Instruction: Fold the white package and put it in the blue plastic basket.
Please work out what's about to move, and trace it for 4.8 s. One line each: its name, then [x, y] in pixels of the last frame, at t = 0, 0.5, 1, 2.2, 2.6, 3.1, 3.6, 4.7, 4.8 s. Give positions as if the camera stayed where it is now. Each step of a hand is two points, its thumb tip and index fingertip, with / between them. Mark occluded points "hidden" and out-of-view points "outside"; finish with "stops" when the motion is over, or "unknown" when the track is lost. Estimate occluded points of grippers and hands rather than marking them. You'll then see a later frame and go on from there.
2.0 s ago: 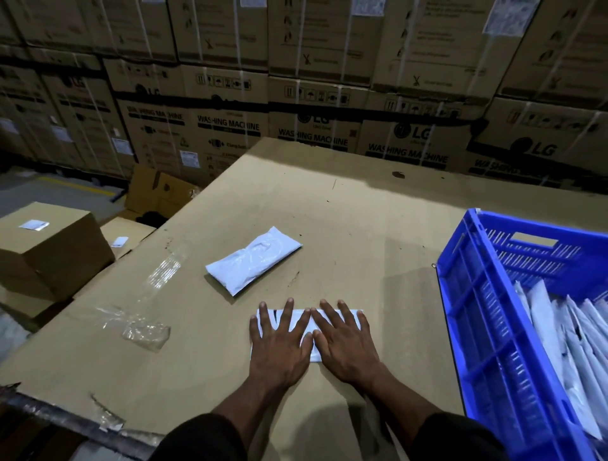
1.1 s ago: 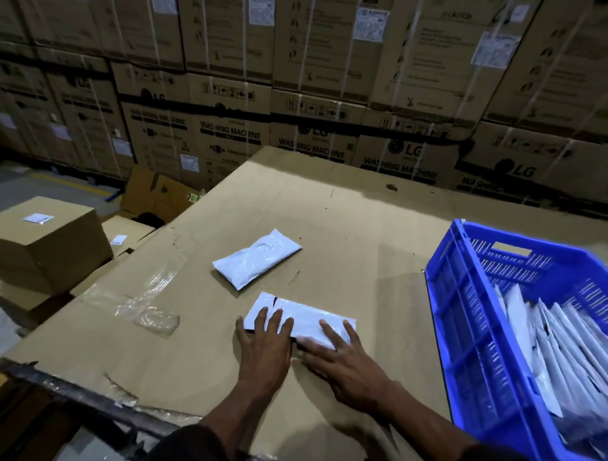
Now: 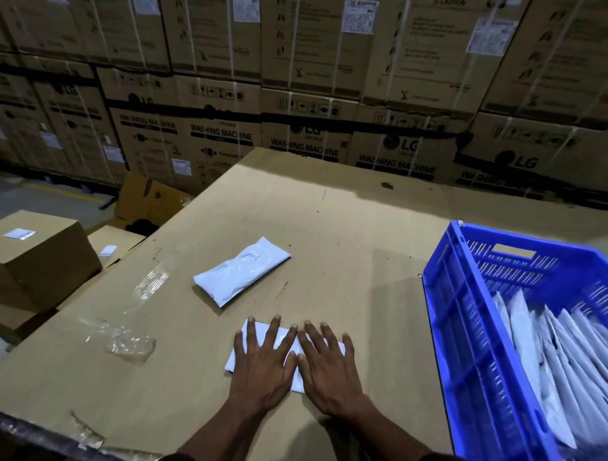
white plastic package: [288, 356] [290, 357] [290, 357] [293, 354] [290, 342] [306, 313] [397, 260] outside outside
left hand: [290, 358]/[289, 338] [294, 357]/[293, 334] [295, 359]/[292, 334] [293, 357]/[286, 337] [287, 377]/[282, 346] [276, 308]/[289, 305] [379, 259]/[388, 226] outside outside
right hand: [304, 357]/[302, 334] [306, 359]/[304, 334] [306, 357]/[303, 331] [302, 361]/[300, 334] [310, 360]/[305, 335] [318, 350]/[316, 344] [416, 299]/[386, 265] outside outside

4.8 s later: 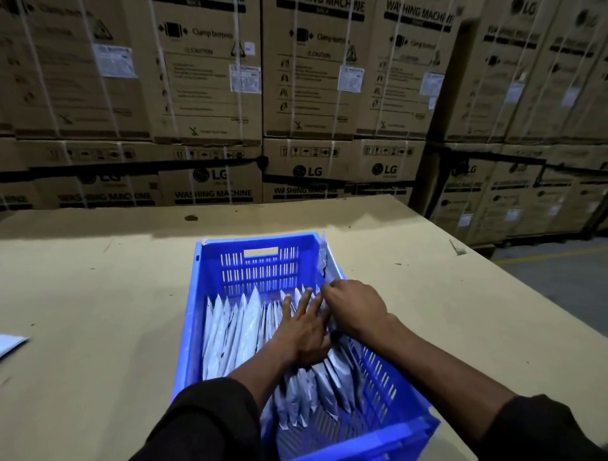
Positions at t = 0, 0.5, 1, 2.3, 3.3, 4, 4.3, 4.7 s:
white plastic package: [333, 280] [328, 294] [322, 307] hidden hidden hidden hidden hidden
white plastic package: [9, 344] [9, 344] [9, 344] [9, 344] [9, 344] [9, 344] [9, 344] [1, 373]
left hand: [337, 329]/[329, 296] [328, 342]/[335, 325] [326, 345]/[310, 340] [258, 365]/[250, 322] [264, 360]/[242, 322] [24, 389]/outside outside outside
right hand: [334, 302]/[329, 291] [328, 313]/[324, 306] [324, 335]/[323, 330] [272, 346]/[289, 320] [275, 325]/[279, 302] outside/[17, 299] outside outside

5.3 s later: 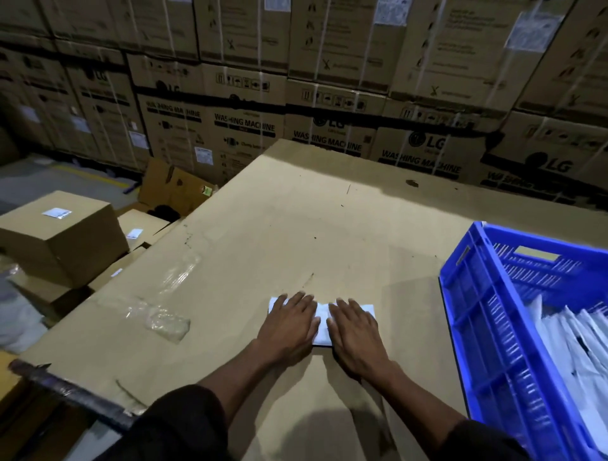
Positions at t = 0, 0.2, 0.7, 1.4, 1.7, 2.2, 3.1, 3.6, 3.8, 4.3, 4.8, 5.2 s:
white plastic package: [321, 322] [323, 323] [323, 322] [326, 327] [325, 325] [322, 326] [319, 314] [330, 333] [332, 333] [321, 331] stops
left hand: [311, 324]/[305, 324] [308, 326]/[300, 320] [312, 317]/[306, 302] [313, 328]/[308, 310] [312, 326]/[306, 307] [313, 336]/[306, 319] [296, 330]/[301, 304] [312, 330]/[312, 306] [314, 332]/[315, 310] [312, 327]/[312, 311] [314, 331]/[308, 315] [314, 333]/[304, 309]
right hand: [334, 319]/[335, 312] [329, 318]/[330, 309] [326, 317]/[326, 302] [325, 326]/[322, 308] [338, 329]/[339, 307] [334, 332]/[338, 304] [346, 349]/[329, 347] [363, 319]/[337, 322] [362, 313]/[346, 307] [330, 334]/[324, 315] stops

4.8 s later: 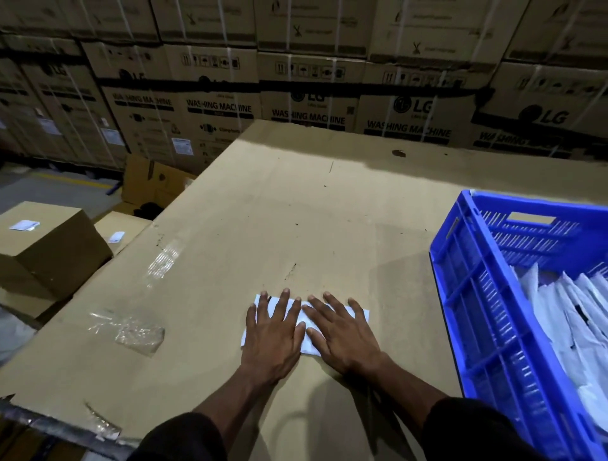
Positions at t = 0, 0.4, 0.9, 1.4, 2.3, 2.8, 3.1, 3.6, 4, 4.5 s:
white plastic package: [306, 326] [305, 324] [309, 326] [306, 324] [294, 322] [323, 275] [417, 235] outside outside outside
left hand: [298, 325]/[293, 309] [299, 328]/[288, 303] [299, 326]/[290, 309] [300, 333]/[298, 314] [272, 336]/[285, 315] [293, 274]/[312, 272] [389, 208]/[407, 205] outside outside outside
right hand: [312, 327]/[308, 308] [313, 327]/[310, 309] [319, 334]/[316, 308] [318, 334]/[315, 305] [319, 337]/[313, 325] [349, 323]/[333, 320] [449, 266]/[413, 251] outside outside outside

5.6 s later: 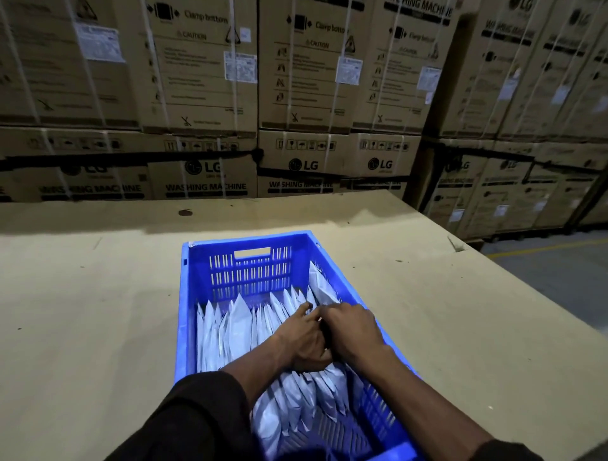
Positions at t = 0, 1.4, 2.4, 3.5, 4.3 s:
left hand: [335, 344]/[318, 343] [316, 358]/[296, 313] [291, 383]/[267, 330] [293, 399]/[271, 344] [255, 410]/[255, 345]
right hand: [332, 322]/[322, 314] [304, 351]/[296, 328] [298, 341]/[301, 325] [278, 358]/[274, 337] [275, 375]/[269, 339]

